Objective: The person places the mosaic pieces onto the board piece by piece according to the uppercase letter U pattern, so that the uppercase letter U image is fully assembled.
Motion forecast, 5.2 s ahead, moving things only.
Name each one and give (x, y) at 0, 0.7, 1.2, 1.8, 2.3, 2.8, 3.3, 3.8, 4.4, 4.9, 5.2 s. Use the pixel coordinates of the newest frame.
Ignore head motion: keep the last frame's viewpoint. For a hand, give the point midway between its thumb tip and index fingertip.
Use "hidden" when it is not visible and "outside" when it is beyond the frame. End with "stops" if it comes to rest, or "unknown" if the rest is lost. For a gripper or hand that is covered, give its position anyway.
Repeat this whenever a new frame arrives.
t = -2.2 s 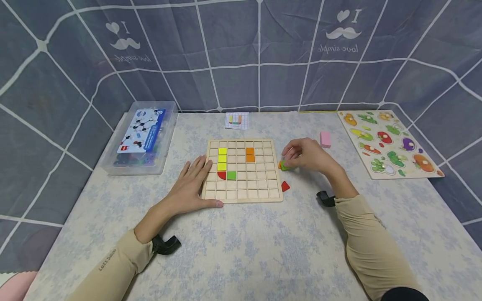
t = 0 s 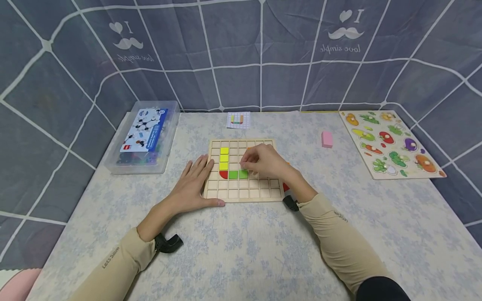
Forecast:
orange square tile: (283, 166) (283, 166) (283, 166) (285, 163) (285, 160) (270, 159) (253, 162) stops
right hand: (240, 167) (260, 155) (277, 157) (283, 165) (282, 163) (266, 163) (250, 164) (249, 167) (251, 167) (261, 164) (273, 170)

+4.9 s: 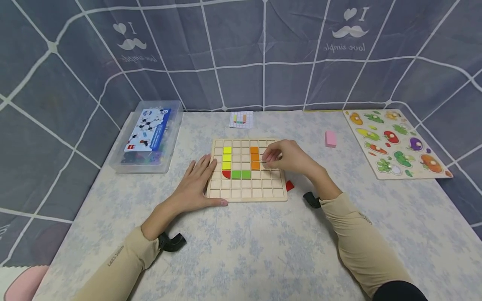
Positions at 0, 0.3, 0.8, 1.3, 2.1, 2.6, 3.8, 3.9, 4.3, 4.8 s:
red quarter-circle tile: (290, 186) (290, 186) (290, 186) (290, 186) (291, 184) (292, 180) (265, 173) (260, 171) (254, 172) (255, 173)
right hand: (263, 164) (276, 169) (286, 182) (288, 188) (290, 188) (288, 184) (263, 169) (259, 168) (252, 169) (254, 171)

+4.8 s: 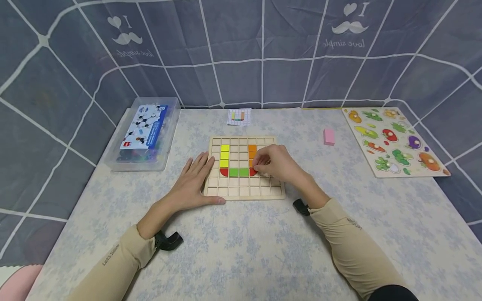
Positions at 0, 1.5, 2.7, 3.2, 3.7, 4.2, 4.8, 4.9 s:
right hand: (252, 169) (249, 156) (229, 154) (230, 160) (228, 167) (226, 165) (226, 171) (227, 169)

